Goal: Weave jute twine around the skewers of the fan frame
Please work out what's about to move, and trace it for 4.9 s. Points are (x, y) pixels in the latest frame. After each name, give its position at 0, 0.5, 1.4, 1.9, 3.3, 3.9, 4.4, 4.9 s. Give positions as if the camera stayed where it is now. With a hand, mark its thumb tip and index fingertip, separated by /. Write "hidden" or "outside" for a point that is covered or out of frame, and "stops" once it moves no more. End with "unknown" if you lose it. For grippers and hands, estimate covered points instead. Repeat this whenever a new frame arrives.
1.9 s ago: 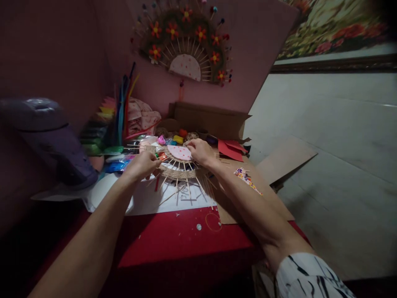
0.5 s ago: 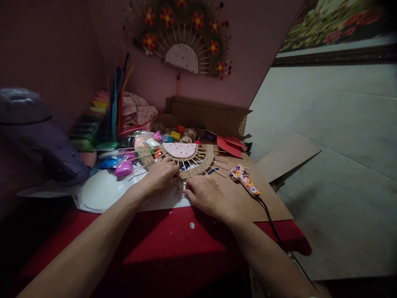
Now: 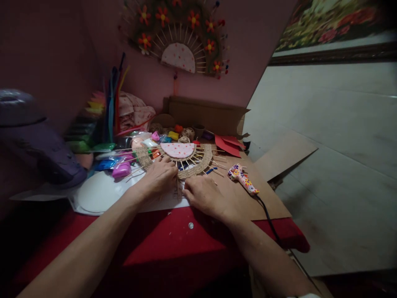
floral-patterned hot glue gun: (242, 178) (241, 178) (242, 176) (242, 168) (195, 177) stops
right hand: (186, 188)/(188, 192) (232, 169)/(232, 170) (239, 178)/(240, 171) (236, 177)/(239, 181) (192, 186)/(198, 193) (192, 187)/(201, 197) (192, 188)/(202, 196) unknown

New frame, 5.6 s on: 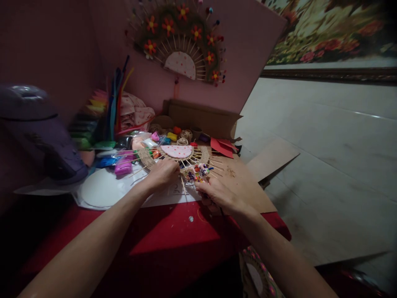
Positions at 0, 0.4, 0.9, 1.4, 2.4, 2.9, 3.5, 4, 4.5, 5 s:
floral-patterned hot glue gun: (198, 175) (216, 166) (239, 177) (239, 183) stops
right hand: (194, 184)/(202, 190) (208, 172)/(213, 182) (237, 180)/(240, 177) (204, 175)/(200, 188) (185, 180)/(187, 178) (185, 183)/(187, 175) stops

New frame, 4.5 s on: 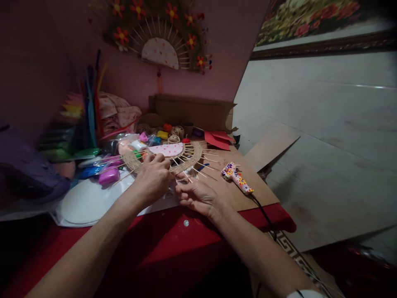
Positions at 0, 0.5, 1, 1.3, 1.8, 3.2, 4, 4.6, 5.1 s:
left hand: (173, 177)/(170, 181) (166, 167)/(172, 172) (167, 170)/(174, 173) (170, 171)/(174, 171) (174, 176)/(173, 178) (182, 172)/(180, 176) stops
right hand: (177, 188)/(180, 177) (174, 188)/(178, 177) (174, 186)/(176, 185) (185, 189)/(185, 200) (188, 183)/(192, 183) (192, 181)/(188, 183) stops

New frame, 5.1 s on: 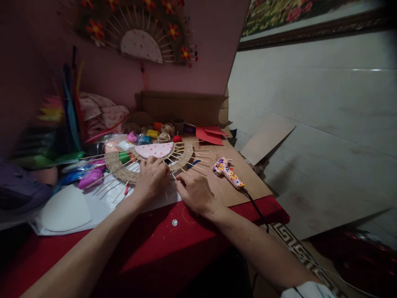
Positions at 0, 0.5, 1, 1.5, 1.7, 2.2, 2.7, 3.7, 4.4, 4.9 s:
floral-patterned hot glue gun: (228, 172) (226, 169) (228, 166) (196, 166) (190, 167) (185, 168) (186, 168) (186, 168) (223, 161) (227, 168)
right hand: (178, 181)/(177, 183) (215, 167)/(218, 165) (226, 167)/(225, 162) (190, 179)/(198, 183) (186, 179)/(192, 183) (184, 179)/(189, 183) (184, 180)/(191, 185) (185, 181)/(192, 183) (220, 163)/(223, 162) (187, 179)/(189, 186)

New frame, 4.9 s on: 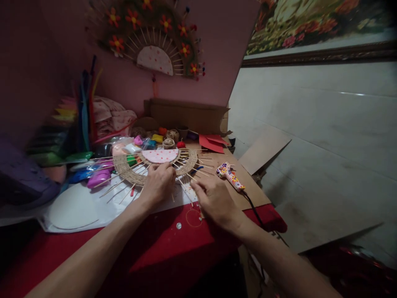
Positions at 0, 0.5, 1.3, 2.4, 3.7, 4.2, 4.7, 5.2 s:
left hand: (173, 174)/(174, 178) (173, 174)/(173, 178) (172, 176)/(174, 179) (173, 177)/(174, 181) (171, 178)/(177, 180) (170, 175)/(176, 177) (175, 182)/(180, 181) (174, 180)/(179, 180)
right hand: (193, 183)/(194, 190) (182, 182)/(179, 186) (179, 182)/(181, 186) (178, 187)/(179, 179) stops

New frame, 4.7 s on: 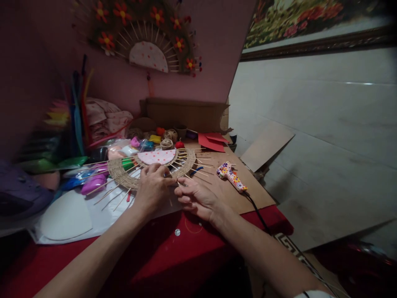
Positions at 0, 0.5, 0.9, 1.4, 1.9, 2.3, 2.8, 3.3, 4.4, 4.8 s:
skewer fan frame with jute weave and pink dotted center: (155, 167) (155, 167) (155, 168) (156, 168) (154, 169) (155, 170) (155, 171) (154, 171) (163, 170) (162, 170)
left hand: (173, 186)/(178, 184) (171, 183)/(177, 182) (173, 185)/(181, 176) (175, 179)/(179, 178) (178, 180)/(179, 183) (179, 179)/(178, 182) (179, 178)/(178, 183) (180, 178)/(178, 182) (121, 166)/(124, 168) (123, 167)/(124, 171)
right hand: (177, 191)/(179, 181) (177, 190)/(177, 182) (184, 190)/(180, 191) (193, 185)/(194, 192) (191, 185)/(192, 189) (190, 184)/(190, 188) (188, 183)/(188, 187) (189, 183)/(188, 188) (203, 170)/(205, 171) (202, 166)/(204, 169)

